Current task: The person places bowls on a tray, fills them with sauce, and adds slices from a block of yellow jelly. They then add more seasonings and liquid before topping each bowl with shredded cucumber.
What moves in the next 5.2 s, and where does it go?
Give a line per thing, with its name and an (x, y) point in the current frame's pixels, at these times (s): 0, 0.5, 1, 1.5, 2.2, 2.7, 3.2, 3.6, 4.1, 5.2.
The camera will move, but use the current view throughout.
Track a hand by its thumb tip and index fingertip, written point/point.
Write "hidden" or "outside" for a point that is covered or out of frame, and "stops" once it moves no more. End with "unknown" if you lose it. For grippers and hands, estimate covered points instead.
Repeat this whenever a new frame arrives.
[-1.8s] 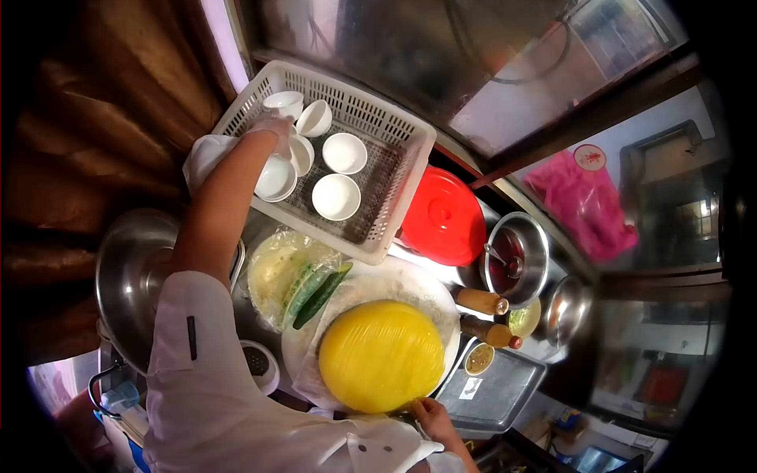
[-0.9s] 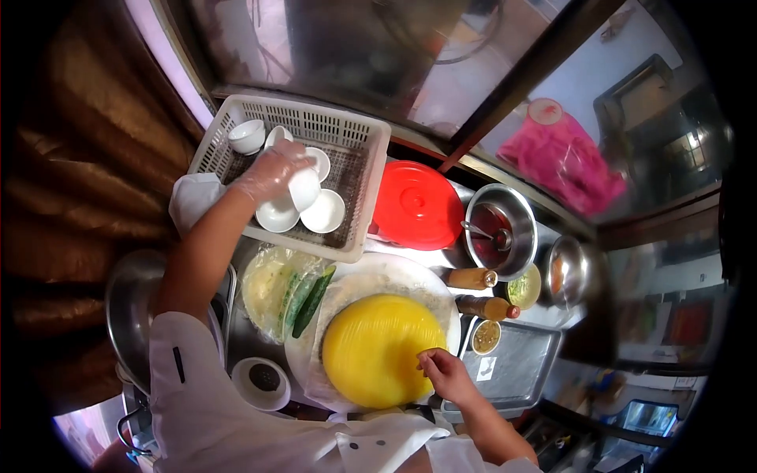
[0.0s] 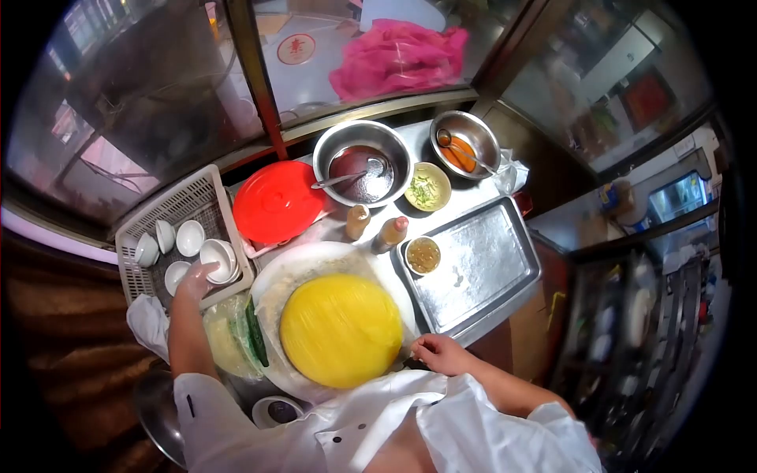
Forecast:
small white bowl: (220, 263) (207, 335) (423, 315) (426, 303) (435, 296) stops
small white bowl: hidden (199, 337) (439, 319) (443, 308) (484, 302) (476, 287) (481, 295) (474, 287) stops
small white bowl: (214, 261) (188, 329) (440, 322) (442, 315) (485, 300) (477, 289) (480, 296) (490, 267) (465, 249) (465, 249)
white paper slip: (455, 280) (455, 280) (455, 280) (455, 280) (451, 263) (444, 243) (453, 241) (439, 243) stops
left hand: (217, 261)/(222, 256) (194, 348)/(184, 330) (442, 319)/(428, 303) (441, 318)/(428, 310) (481, 296)/(472, 289) (471, 290)/(463, 282) (476, 300)/(466, 298) (497, 263)/(486, 269) (448, 311)/(452, 297) (414, 318)/(394, 289)
right hand: (416, 349)/(414, 350) (428, 367)/(429, 369) (498, 322)/(488, 313) (477, 282)/(476, 271) (464, 256)/(463, 255) (453, 243)/(452, 232) (468, 242)/(464, 227) (540, 256)/(538, 248) (506, 302)/(501, 293) (495, 285)/(494, 271)

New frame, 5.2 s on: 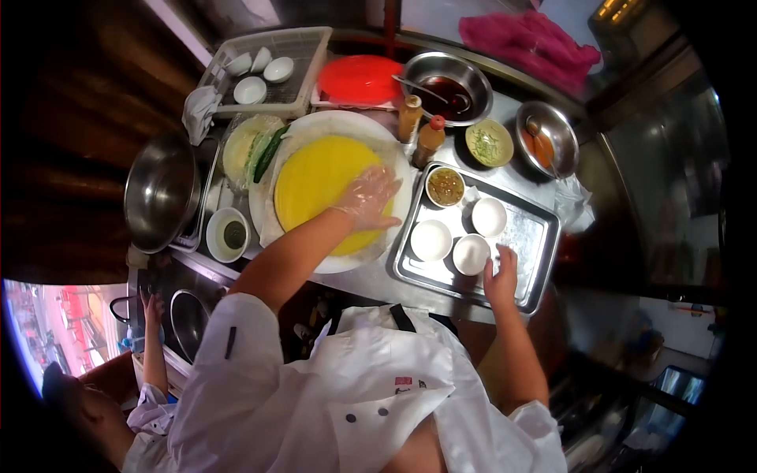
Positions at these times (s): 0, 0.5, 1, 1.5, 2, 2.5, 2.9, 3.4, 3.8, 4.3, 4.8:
round perforated metal jelly scraper: (234, 235) (234, 235) (234, 235) (234, 235) (234, 235) (235, 234) (231, 235) (339, 168) (363, 142) (364, 163) (356, 206)
left hand: (395, 217)/(397, 177) (372, 235)/(385, 224) (364, 238)/(381, 218) (432, 244)/(433, 228) (235, 216)/(234, 221) (228, 238)/(233, 236) (214, 237)/(218, 228) (334, 183)/(336, 174) (360, 134)/(355, 124) (350, 165)/(350, 156) (338, 207)/(344, 194)
right hand: (491, 261)/(499, 246) (464, 322)/(473, 313) (454, 313)/(460, 304) (459, 324)/(464, 317) (445, 311)/(447, 303) (388, 268)/(391, 259) (328, 250)/(329, 241) (345, 187)/(347, 168) (368, 145)/(371, 139) (359, 171)/(361, 175) (350, 212)/(354, 216)

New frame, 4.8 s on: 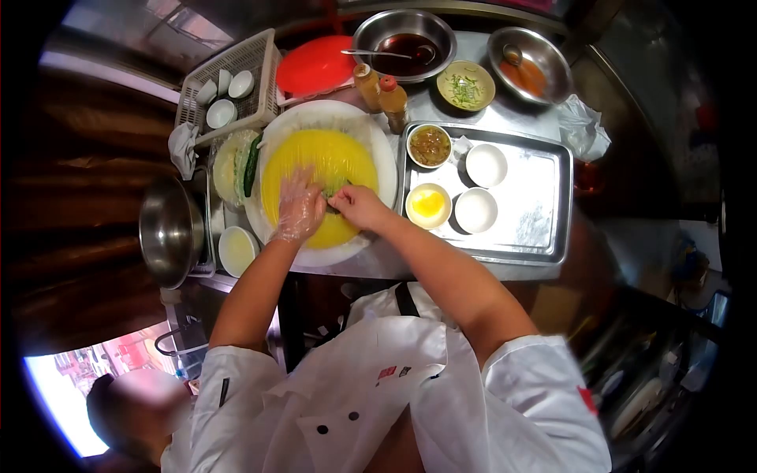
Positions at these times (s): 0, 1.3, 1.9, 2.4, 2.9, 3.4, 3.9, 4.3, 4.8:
round perforated metal jelly scraper: (335, 193) (349, 267) (433, 261) (464, 260) (430, 208) (446, 233) (472, 243) (313, 165) (310, 139)
bunch of yellow jelly strands: hidden (341, 187) (353, 198) (427, 205) stops
left hand: (318, 198)/(320, 184) (356, 198)/(349, 170) (365, 189)/(366, 178) (416, 201)/(412, 194) (335, 253)/(323, 253) (346, 245)/(340, 247) (409, 227)/(404, 213) (311, 180)/(300, 165) (299, 152)/(300, 138)
right hand: (330, 201)/(337, 203) (358, 284)/(358, 281) (436, 280)/(435, 275) (462, 278)/(460, 274) (440, 197)/(440, 203) (461, 224)/(458, 229) (485, 237)/(482, 242) (315, 178)/(321, 180) (302, 145)/(314, 152)

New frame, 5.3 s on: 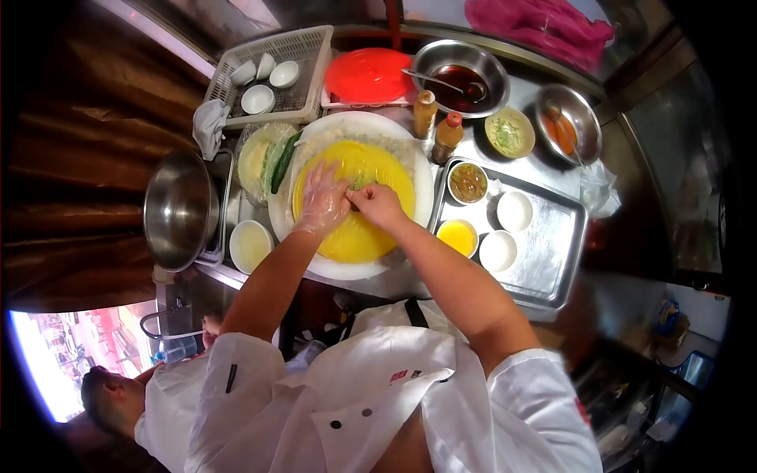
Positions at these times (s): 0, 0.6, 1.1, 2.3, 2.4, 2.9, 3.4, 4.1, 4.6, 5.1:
round perforated metal jelly scraper: (361, 186) (356, 229) (356, 263) (465, 292) (469, 293) (481, 298) (501, 299) (522, 306) stops
bunch of yellow jelly strands: hidden hidden hidden hidden (366, 223) (362, 223) (421, 233) (454, 236) (461, 235) (460, 240)
left hand: (344, 199)/(348, 182) (338, 239)/(341, 222) (329, 275)/(346, 245) (381, 238)/(381, 197) (373, 253)/(381, 209) (370, 228)/(379, 220) (443, 240)/(451, 227) (468, 245)/(467, 233) (476, 237)/(469, 232) (477, 215)/(476, 215)
right hand: (348, 194)/(360, 205) (342, 239)/(358, 250) (347, 281)/(356, 281) (474, 299)/(468, 302) (478, 300)/(472, 303) (491, 305)/(484, 307) (510, 304)/(503, 308) (530, 309)/(523, 312) stops

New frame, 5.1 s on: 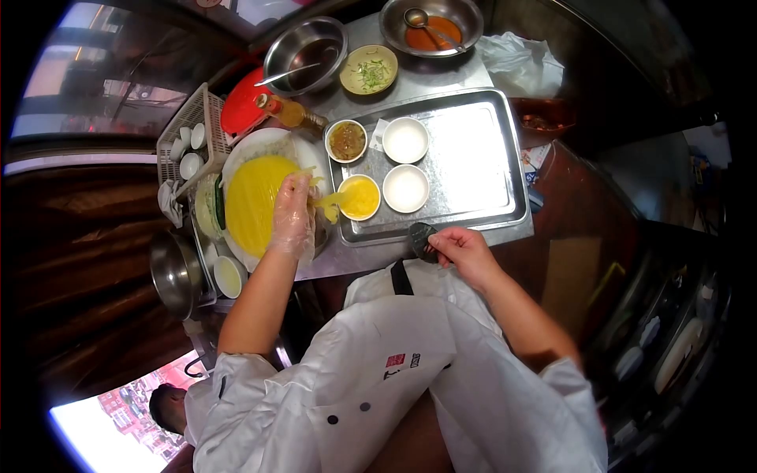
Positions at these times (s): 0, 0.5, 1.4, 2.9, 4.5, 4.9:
bunch of yellow jelly strands: (328, 201) (310, 198) (296, 197) (408, 139) stops
left hand: (305, 176)/(309, 176) (260, 167)/(271, 166) (224, 172)/(232, 167) (375, 191)/(378, 184) (358, 196)/(350, 191) (365, 182)/(354, 166)

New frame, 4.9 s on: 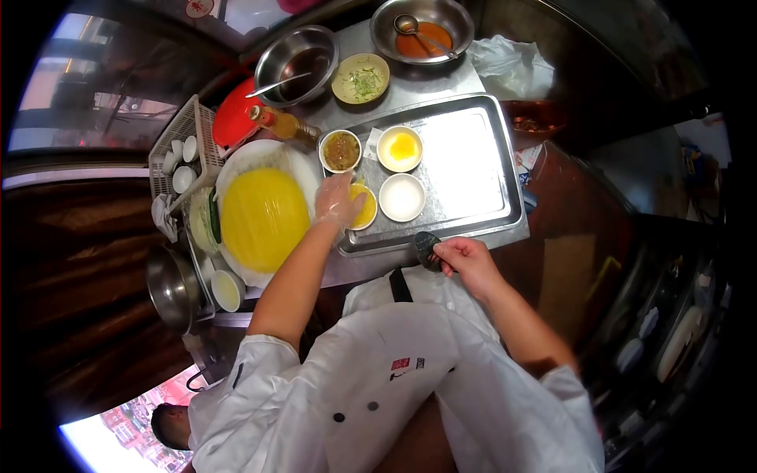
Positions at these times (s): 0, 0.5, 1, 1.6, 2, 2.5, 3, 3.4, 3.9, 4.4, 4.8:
round perforated metal jelly scraper: (427, 247) (431, 244) (419, 239) (419, 254) (406, 259) (284, 272) (223, 284) (219, 283) (226, 298) (200, 226) (219, 227)
left hand: (361, 192)/(349, 176) (358, 194)/(361, 187) (345, 215)/(344, 201) (342, 218)/(343, 204) (329, 211)/(322, 205) (237, 265)/(239, 264) (234, 286)/(235, 283) (207, 298)/(207, 296) (205, 304)/(209, 304) (216, 235)/(215, 230) (230, 235)/(228, 232)
right hand: (438, 247)/(433, 253) (443, 244)/(438, 251) (430, 239)/(427, 247) (429, 254)/(425, 260) (415, 257)/(413, 266) (286, 278)/(293, 277) (224, 290)/(229, 289) (224, 290)/(227, 291) (225, 291)/(228, 293) (198, 238)/(205, 234) (213, 236)/(222, 234)

